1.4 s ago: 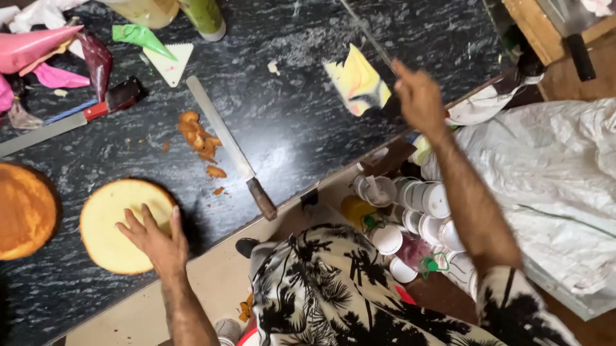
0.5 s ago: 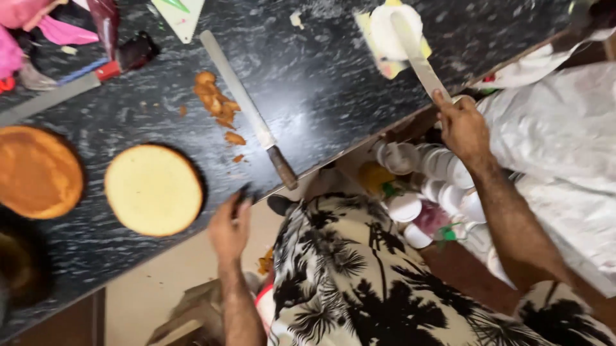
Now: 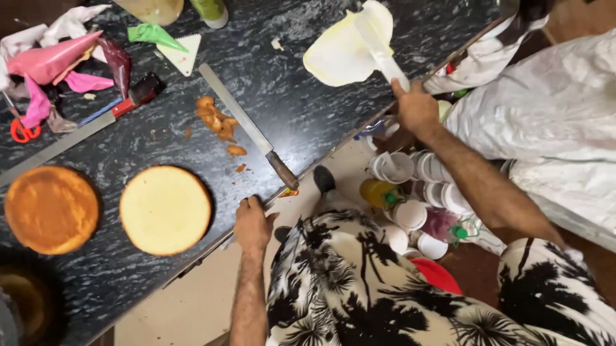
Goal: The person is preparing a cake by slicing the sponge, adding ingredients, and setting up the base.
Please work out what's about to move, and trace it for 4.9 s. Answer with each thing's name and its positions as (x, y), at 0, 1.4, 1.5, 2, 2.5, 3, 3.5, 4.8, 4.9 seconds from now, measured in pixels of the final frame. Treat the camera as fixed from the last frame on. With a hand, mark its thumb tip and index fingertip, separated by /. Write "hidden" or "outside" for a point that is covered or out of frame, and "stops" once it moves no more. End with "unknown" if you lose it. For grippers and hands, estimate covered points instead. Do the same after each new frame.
blue-handled icing spatula: (385, 60) (419, 38) (402, 50) (311, 211) (186, 253) (208, 202) (204, 233) (230, 195) (235, 192)
left hand: (277, 215)/(257, 203) (280, 207)/(263, 200) (283, 204)/(267, 199) (159, 266)/(139, 265) (177, 284)/(140, 280) stops
right hand: (407, 99)/(399, 78) (439, 55)/(437, 39) (427, 69)/(424, 53) (322, 240)/(325, 209) (222, 273)/(208, 259) (226, 225)/(216, 208) (239, 257)/(227, 245) (247, 210)/(233, 198) (252, 210)/(241, 196)

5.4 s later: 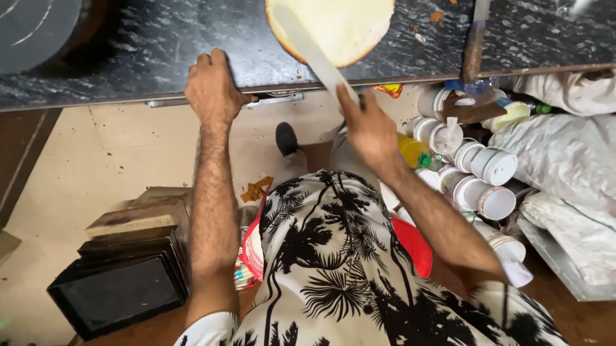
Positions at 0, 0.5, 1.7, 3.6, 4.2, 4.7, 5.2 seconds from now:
blue-handled icing spatula: (322, 67) (587, 53) hidden hidden hidden hidden hidden
white plastic tub: hidden hidden hidden hidden (383, 231) (379, 225) (421, 257)
round white tub lid: hidden hidden hidden hidden (381, 242) (398, 251) (418, 261)
left hand: (253, 99)/(223, 65) (254, 103)/(223, 74) (464, 187)/(461, 174) (410, 173)/(404, 165) (397, 165)/(393, 160) (408, 168)/(403, 164) (409, 168)/(404, 163)
right hand: (343, 113)/(339, 87) (561, 84)/(606, 49) (419, 204)/(420, 206) unknown

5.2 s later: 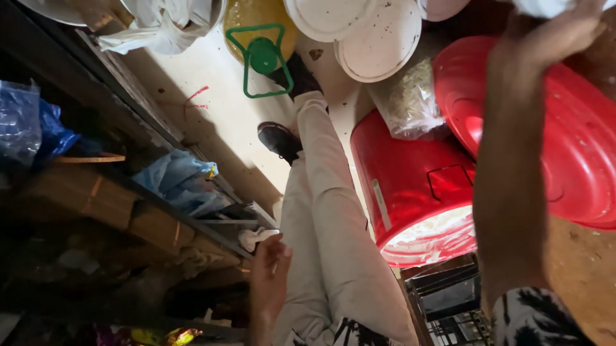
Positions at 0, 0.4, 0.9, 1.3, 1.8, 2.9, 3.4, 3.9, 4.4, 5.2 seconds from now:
white plastic tub: (544, 8) (462, 94) (336, 188) (346, 278) outside outside outside outside stops
round white tub lid: (558, 5) (487, 74) (336, 221) (341, 303) outside outside outside outside hidden hidden
left hand: (286, 251)/(282, 239) (321, 241)/(314, 224) (327, 248)/(295, 223) (313, 314)/(290, 295) outside outside outside outside unknown
right hand: (500, 9)/outside (525, 94)/(545, 84) (367, 216)/(387, 184) (382, 308)/(411, 271) outside outside outside outside outside outside

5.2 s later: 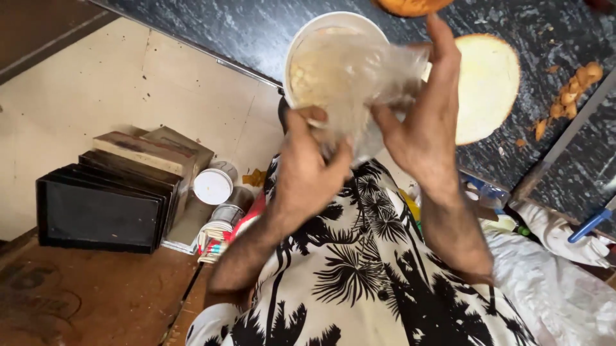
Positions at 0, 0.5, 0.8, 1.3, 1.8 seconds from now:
clear plastic bag: (364, 88) (377, 112) (356, 107) (362, 98) (381, 91)
left hand: (346, 142)/(320, 118) (328, 120)/(324, 113) (311, 135)/(318, 93) (339, 120)/(359, 93) (341, 99)/(372, 42)
right hand: (380, 97)/(441, 31) (441, 86)/(451, 58) (349, 101)/(345, 99) (332, 89)/(345, 60) (384, 60)/(361, 54)

